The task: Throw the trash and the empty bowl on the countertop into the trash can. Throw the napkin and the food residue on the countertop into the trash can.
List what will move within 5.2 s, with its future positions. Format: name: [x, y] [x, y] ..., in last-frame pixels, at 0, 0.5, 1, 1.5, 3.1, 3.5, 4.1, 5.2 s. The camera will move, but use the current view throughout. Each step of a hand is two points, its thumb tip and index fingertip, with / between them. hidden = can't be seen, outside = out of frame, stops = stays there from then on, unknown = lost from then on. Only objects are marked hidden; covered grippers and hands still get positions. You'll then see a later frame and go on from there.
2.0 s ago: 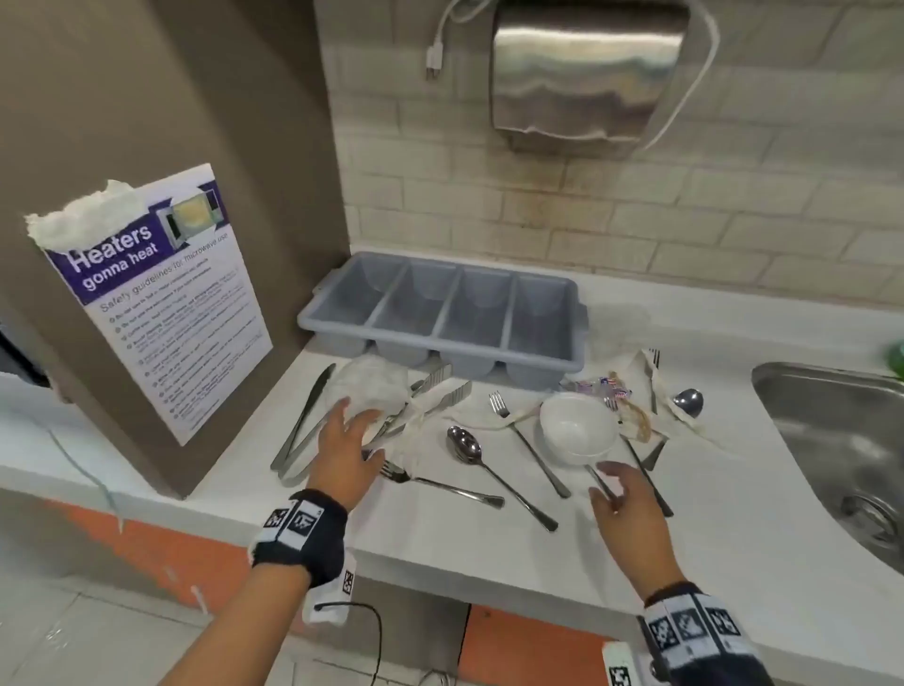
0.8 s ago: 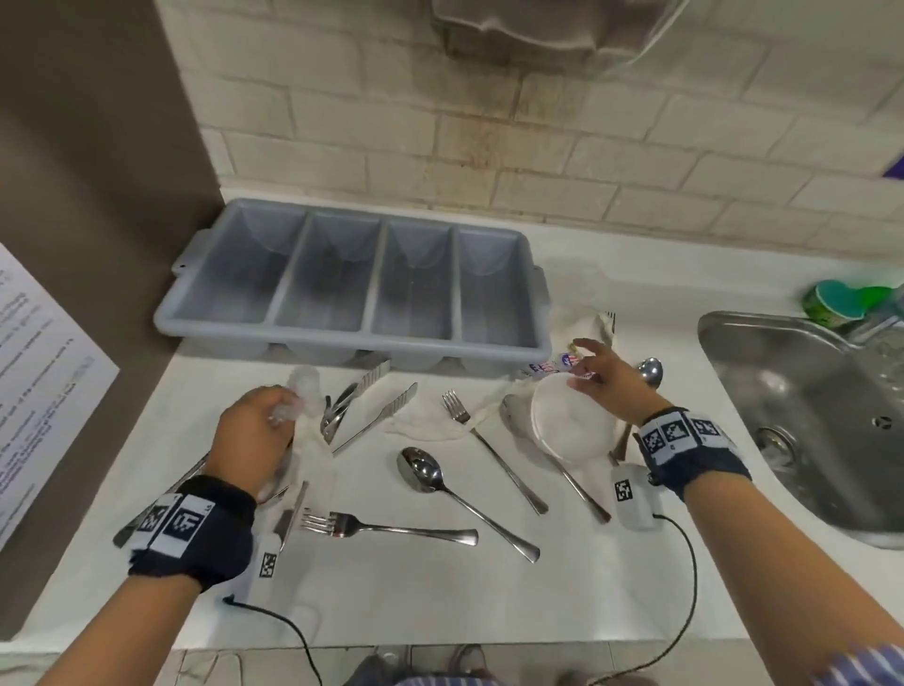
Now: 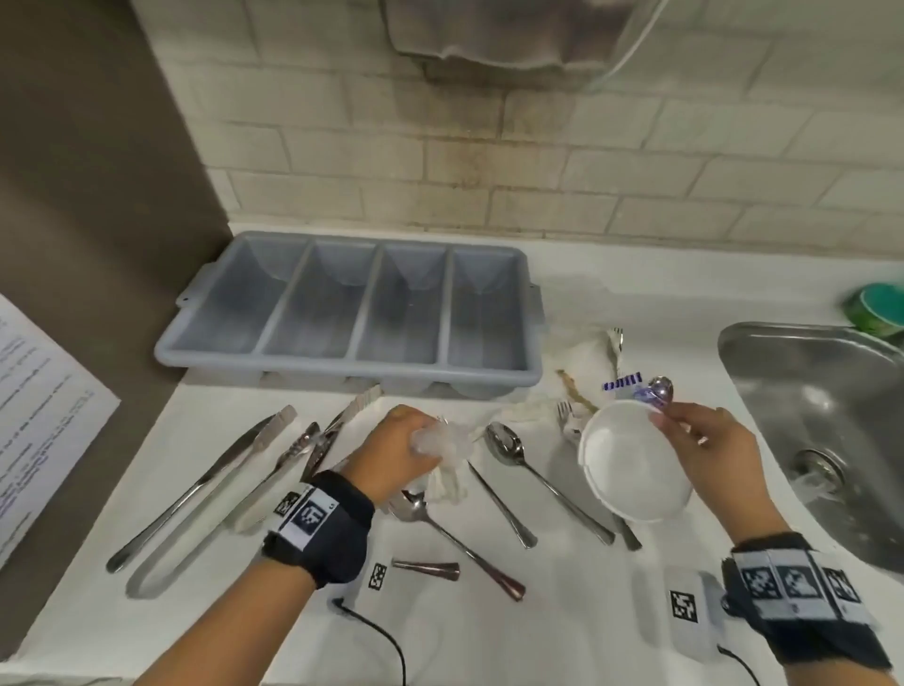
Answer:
crumpled plastic and tissue wad: [444, 447] [442, 461] [445, 385] outside outside outside hidden hidden
white bowl: [633, 461] [646, 534] outside outside outside outside hidden hidden
purple and white wrapper: [634, 389] [708, 484] outside outside hidden hidden hidden hidden
left hand: [438, 453]/[441, 419] [435, 463]/[437, 456] [436, 418]/[441, 376] outside unknown
right hand: [659, 418]/[656, 411] [709, 517]/[705, 503] outside outside unknown

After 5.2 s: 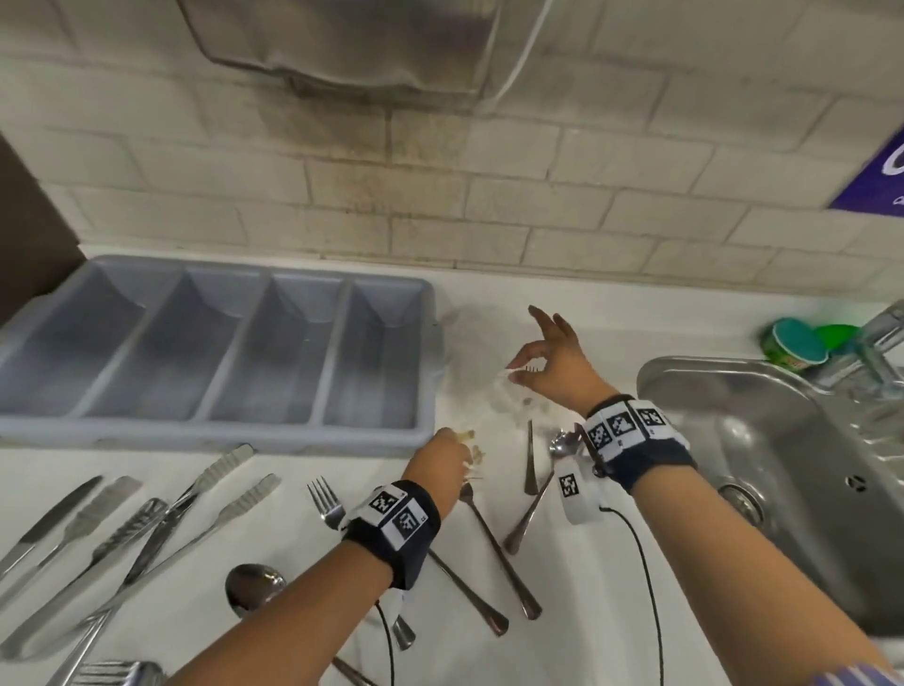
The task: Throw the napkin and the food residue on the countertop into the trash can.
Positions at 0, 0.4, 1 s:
brown food scraps: [469, 448] [493, 455] [365, 540]
thin white napkin: [501, 382] [479, 409] [511, 387]
left hand: [457, 462]/[467, 448] [470, 459]/[485, 451] [340, 552]/[355, 532]
right hand: [510, 378]/[508, 371] [460, 400]/[455, 395] [527, 422]/[546, 394]

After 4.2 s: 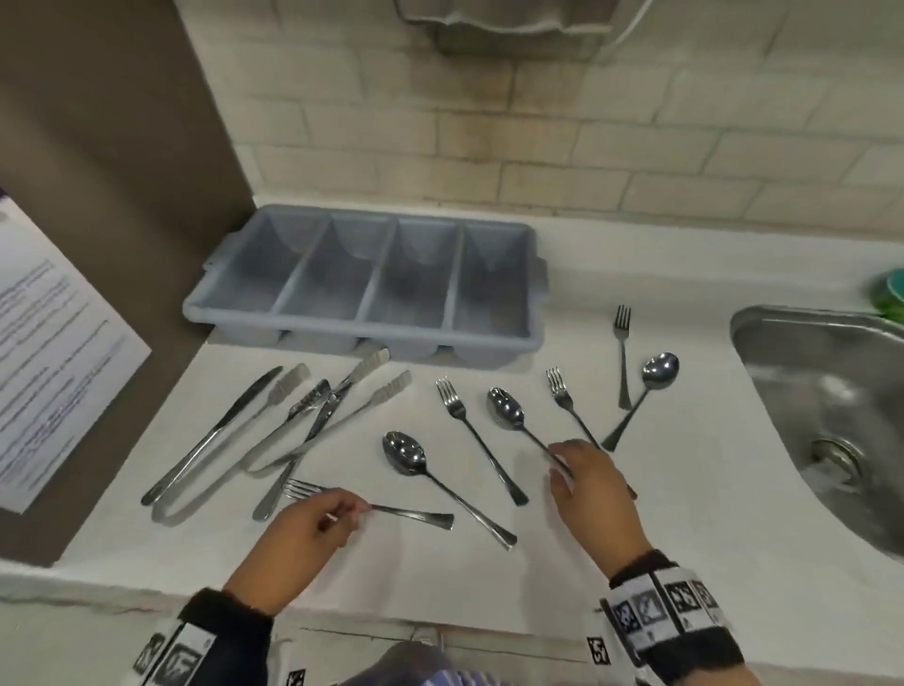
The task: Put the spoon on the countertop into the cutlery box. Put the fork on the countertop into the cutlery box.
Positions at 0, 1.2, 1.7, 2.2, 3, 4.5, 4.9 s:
metal spoon: [441, 484] [413, 407] [498, 294] [486, 295] stops
metal spoon: [534, 436] [513, 296] [500, 295] [487, 294] stops
metal spoon: [643, 396] [643, 396] [643, 396] [643, 396] [643, 396] [632, 393] [636, 417]
metal fork: [480, 441] [480, 441] [480, 441] [480, 441] [427, 421] [416, 294] [416, 294]
metal fork: [581, 421] [581, 421] [581, 421] [596, 407] [444, 267] [416, 297] [416, 297]
left hand: [358, 518]/[376, 517] [403, 403]/[445, 399] [487, 283]/[494, 284] [502, 308]/[505, 312] [428, 437]/[426, 450] [408, 393]/[415, 396] [385, 509]/[389, 512]
right hand: [557, 480]/[548, 456] [509, 310]/[504, 312] [594, 436]/[584, 412] [609, 451]/[602, 441] [457, 296]/[434, 287] [625, 435]/[636, 432] [624, 460]/[638, 460]

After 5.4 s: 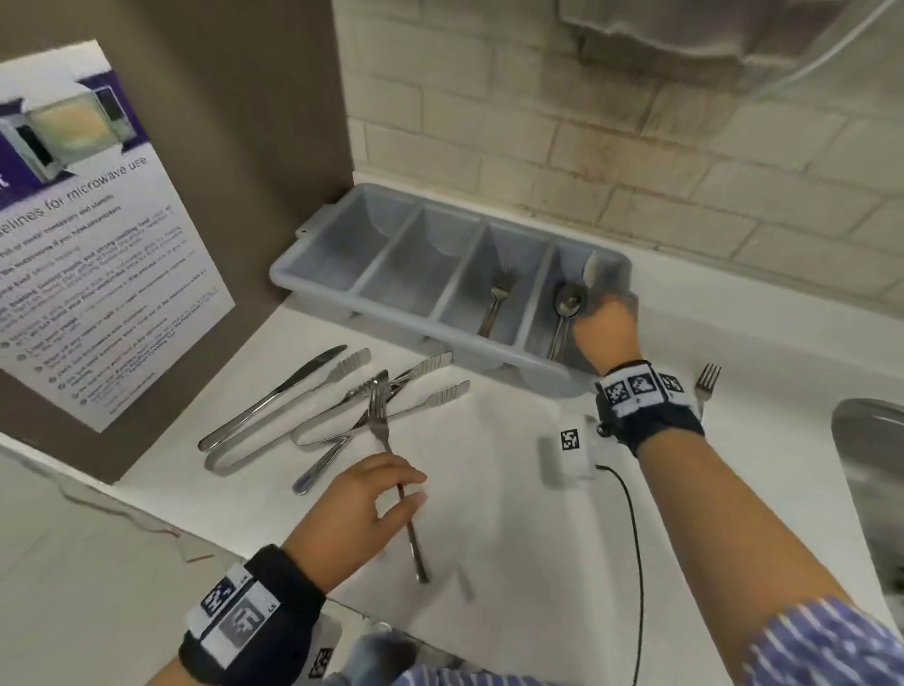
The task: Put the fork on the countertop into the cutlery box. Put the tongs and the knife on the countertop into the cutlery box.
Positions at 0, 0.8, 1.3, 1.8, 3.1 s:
metal spoon: [593, 287] [568, 319] stops
metal fork: [398, 481] [498, 261] [493, 300] stops
metal fork: [703, 390] [703, 397] [687, 401] [647, 310] [435, 279]
metal tongs: [381, 406] [381, 406] [381, 406] [387, 398] [214, 316]
left hand: [425, 498]/[433, 483] [494, 285]/[524, 279] [478, 310]/[504, 296] [366, 434]/[373, 417] [216, 369]/[215, 350]
right hand: [590, 315]/[588, 310] [672, 433]/[686, 410] [693, 442]/[700, 436] [652, 356]/[654, 329] [357, 440]/[367, 448]

